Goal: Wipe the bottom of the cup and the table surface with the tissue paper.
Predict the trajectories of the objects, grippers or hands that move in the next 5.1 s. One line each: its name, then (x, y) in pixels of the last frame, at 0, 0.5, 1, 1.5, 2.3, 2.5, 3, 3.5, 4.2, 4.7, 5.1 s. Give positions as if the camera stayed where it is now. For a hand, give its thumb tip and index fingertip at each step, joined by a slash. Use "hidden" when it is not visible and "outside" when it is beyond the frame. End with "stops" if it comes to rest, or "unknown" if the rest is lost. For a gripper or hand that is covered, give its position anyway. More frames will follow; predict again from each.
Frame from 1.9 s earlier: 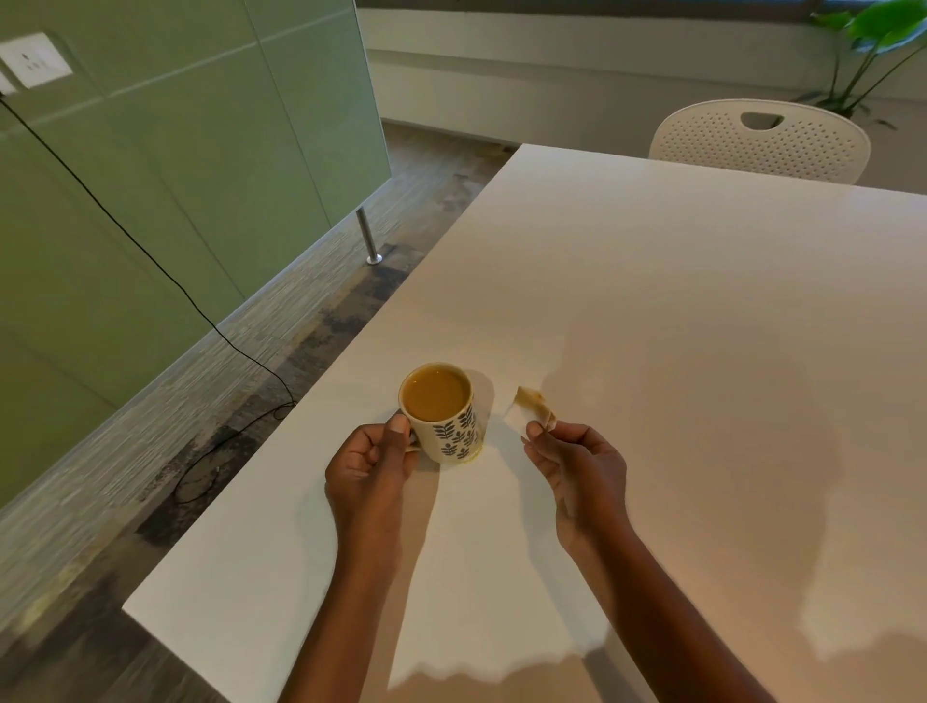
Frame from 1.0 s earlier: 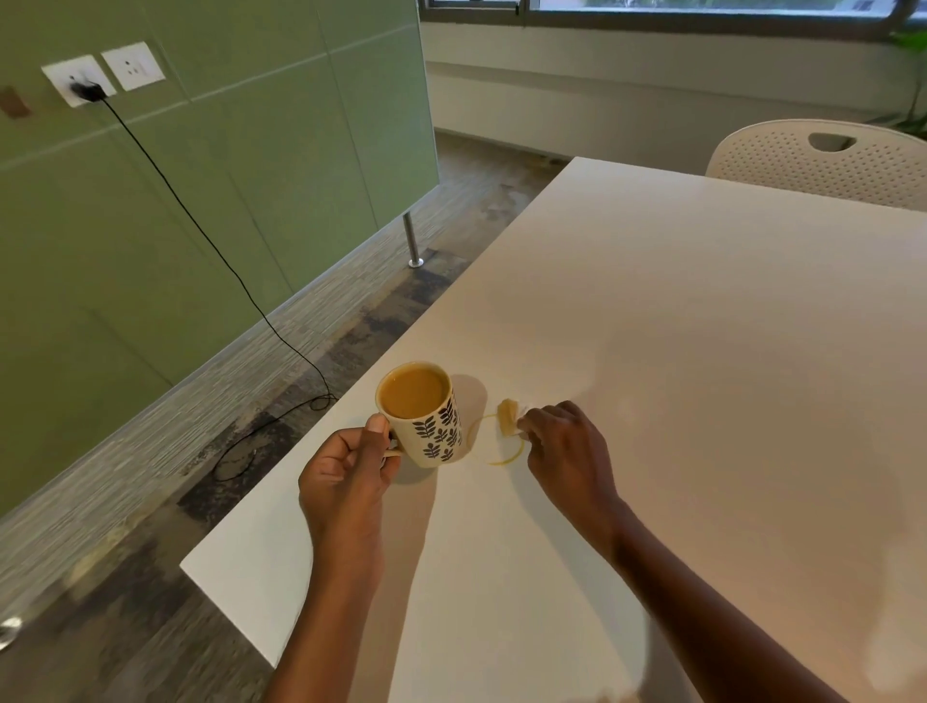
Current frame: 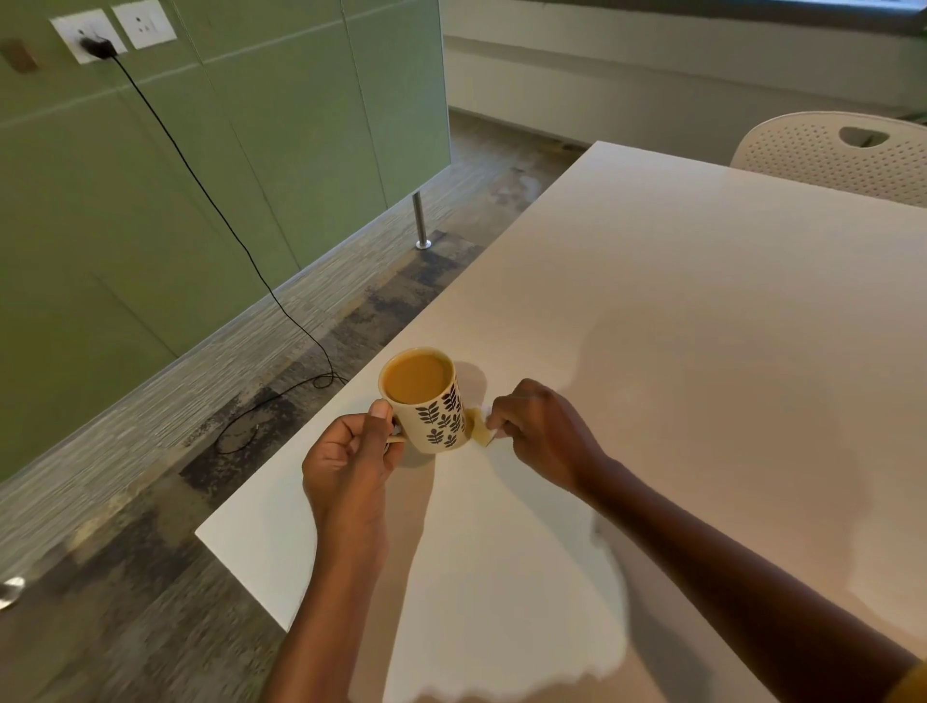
leaf-patterned mug of tea: (424, 400) (427, 404) (431, 406) (438, 408) (463, 399) (475, 401) (491, 406) (498, 411) (492, 406) (470, 404) (469, 404)
folded tea-stained tissue: (479, 426) (530, 405) (528, 418) (504, 460) (558, 427) (544, 423) (538, 415) hidden hidden (502, 461) (524, 424)
left hand: (379, 405)/(393, 421) (383, 410)/(395, 429) (388, 410)/(401, 430) (393, 411)/(405, 431) (414, 402)/(427, 419) (426, 406)/(438, 419) (441, 407)/(454, 428) (450, 412)/(464, 430) (440, 403)/(456, 421) (418, 405)/(429, 420) (419, 408)/(432, 426)
right hand: (526, 426)/(495, 428) (557, 420)/(553, 415) (569, 418)/(556, 425) (543, 464)/(526, 467) (565, 444)/(568, 438) (545, 439)/(551, 433) (530, 434)/(519, 421) (502, 439)/(491, 417) (469, 469)/(463, 447) (511, 478)/(496, 461) (525, 438)/(510, 429)

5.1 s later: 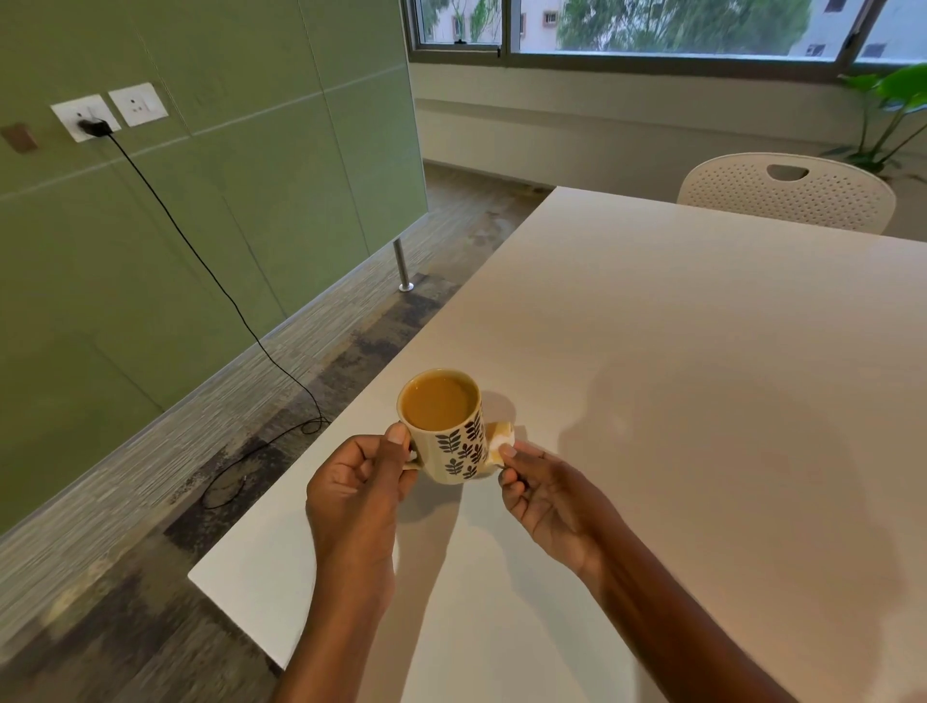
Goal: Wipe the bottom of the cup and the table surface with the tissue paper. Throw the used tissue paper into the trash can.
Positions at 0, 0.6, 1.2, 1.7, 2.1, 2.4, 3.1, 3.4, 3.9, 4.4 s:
leaf-patterned mug of tea: (443, 426) (474, 416) (497, 414) stops
folded tea-stained tissue: (498, 444) (557, 376) (570, 386) (572, 387) (555, 386) (436, 421) (115, 511) (115, 545) (225, 587) hidden
left hand: (396, 430)/(409, 446) (437, 414)/(448, 430) (465, 416)/(472, 434) (465, 417)/(473, 430) (437, 450)/(432, 441) (346, 492)/(355, 477) (82, 544)/(93, 536) (97, 567)/(105, 564) (219, 593)/(226, 598) (237, 624)/(246, 625)
right hand: (499, 457)/(486, 450) (560, 397)/(558, 391) (576, 407)/(570, 397) (578, 409)/(571, 398) (565, 410)/(556, 399) (444, 446)/(442, 429) (168, 499)/(160, 493) (169, 474)/(162, 475) (171, 522)/(191, 516) (210, 532)/(221, 530)

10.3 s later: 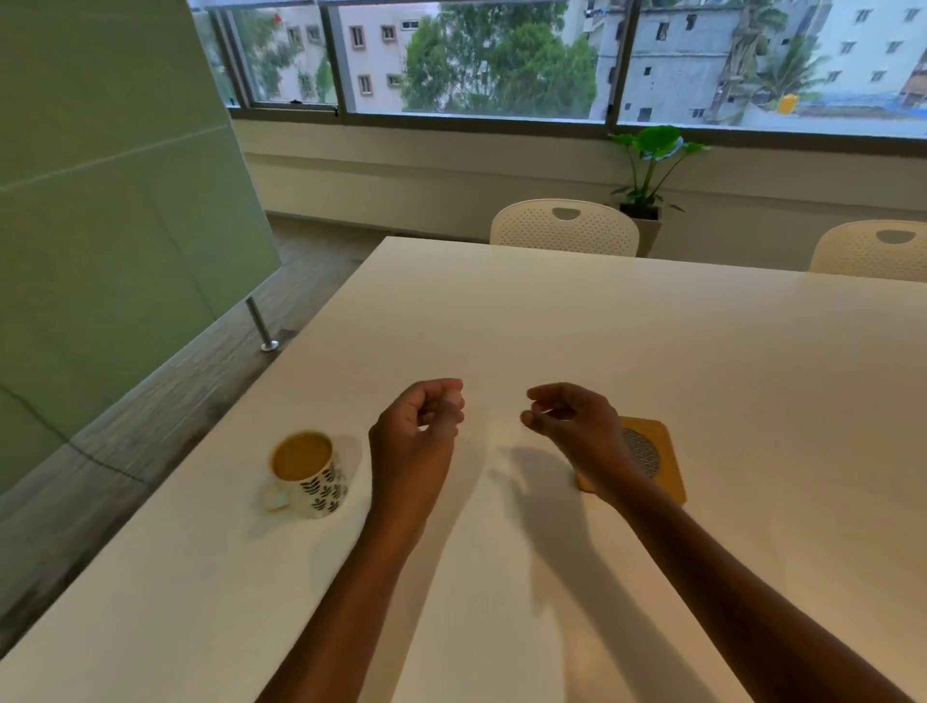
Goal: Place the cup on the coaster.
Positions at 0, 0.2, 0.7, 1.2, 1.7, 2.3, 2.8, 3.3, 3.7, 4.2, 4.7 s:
leaf-patterned mug of tea: (310, 474) (310, 474) (310, 474) (312, 470) (319, 465) (434, 418) (583, 401) (640, 419) (640, 426) stops
left hand: (447, 398)/(457, 385) (331, 417)/(334, 399) (259, 475)/(253, 467) (267, 491)/(272, 494) (276, 480)/(285, 484) (394, 422)/(400, 434) (549, 392)/(552, 409) (614, 394)/(610, 413) (612, 402)/(608, 419) stops
right hand: (524, 416)/(530, 396) (422, 444)/(432, 407) (316, 499)/(331, 430) (300, 505)/(322, 437) (307, 497)/(332, 430) (422, 449)/(446, 388) (570, 429)/(598, 376) (630, 441)/(657, 390) (627, 448)/(658, 401) (624, 448)/(656, 404) (624, 456)/(656, 408)

